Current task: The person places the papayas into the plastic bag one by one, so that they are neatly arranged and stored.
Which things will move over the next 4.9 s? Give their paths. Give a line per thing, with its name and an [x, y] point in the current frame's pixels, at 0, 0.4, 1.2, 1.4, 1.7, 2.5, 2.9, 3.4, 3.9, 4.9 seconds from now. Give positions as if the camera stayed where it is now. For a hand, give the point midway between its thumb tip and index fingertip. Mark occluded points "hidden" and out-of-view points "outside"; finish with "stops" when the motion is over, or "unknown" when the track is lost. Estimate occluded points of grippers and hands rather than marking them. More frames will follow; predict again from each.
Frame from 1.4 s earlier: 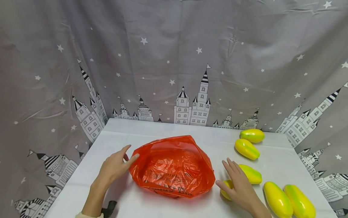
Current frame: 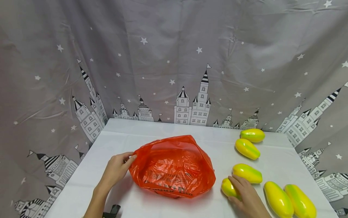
yellow papaya: [233, 190] [232, 190] [233, 189] [233, 187] [231, 179] [203, 167] [188, 160] [172, 153] [167, 151] [163, 152]
right hand: [221, 188] [221, 188] [224, 186] [224, 184] [221, 175] [195, 166] [180, 160] [164, 153] [158, 150] [156, 149]

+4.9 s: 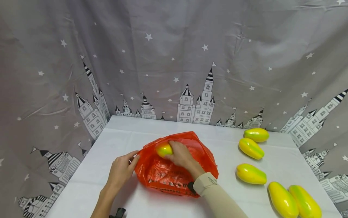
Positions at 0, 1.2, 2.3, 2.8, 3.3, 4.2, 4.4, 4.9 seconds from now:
right hand: [159, 148] [161, 150] [182, 158] [200, 164] [221, 169] [235, 173] [237, 174] [239, 172]

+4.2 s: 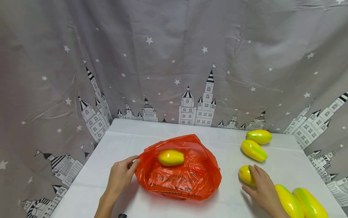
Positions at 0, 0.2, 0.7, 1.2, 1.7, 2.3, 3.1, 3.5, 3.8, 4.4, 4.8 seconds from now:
yellow papaya: [251, 176] [251, 176] [252, 175] [251, 176] [252, 177] [252, 180] [244, 174] [235, 174] [227, 170] [198, 168] [178, 164]
right hand: [237, 176] [240, 176] [242, 175] [242, 175] [244, 176] [244, 178] [237, 171] [226, 170] [217, 167] [189, 167] [171, 165]

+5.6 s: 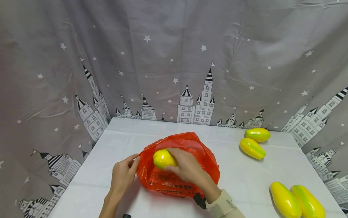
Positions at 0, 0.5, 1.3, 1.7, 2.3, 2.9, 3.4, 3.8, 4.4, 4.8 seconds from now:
right hand: [158, 158] [158, 161] [156, 161] [157, 161] [157, 161] [159, 161] [173, 163] [184, 169] [206, 180] [227, 186]

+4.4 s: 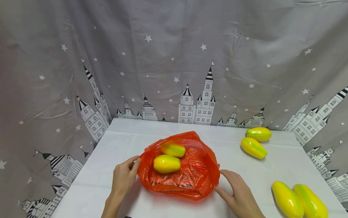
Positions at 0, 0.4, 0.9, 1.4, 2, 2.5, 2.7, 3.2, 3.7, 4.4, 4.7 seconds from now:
yellow papaya: [288, 199] [288, 199] [288, 199] [285, 194] [284, 198] [284, 197] [284, 198] [280, 197] [280, 197] [277, 193] [273, 190]
right hand: [208, 179] [230, 185] [256, 182] [267, 187] [269, 195] [266, 193] [266, 193] [265, 194] [267, 196] [264, 190] [261, 186]

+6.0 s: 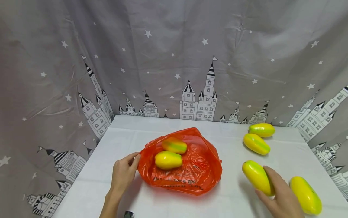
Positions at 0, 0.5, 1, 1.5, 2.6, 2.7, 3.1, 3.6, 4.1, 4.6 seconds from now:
yellow papaya: [259, 178] [242, 175] [226, 174] [214, 175] [179, 172] [176, 172] [169, 172] [167, 174] [166, 175] [166, 176]
right hand: [250, 177] [233, 174] [219, 174] [208, 176] [174, 172] [172, 172] [165, 170] [163, 171] [162, 174] [161, 175]

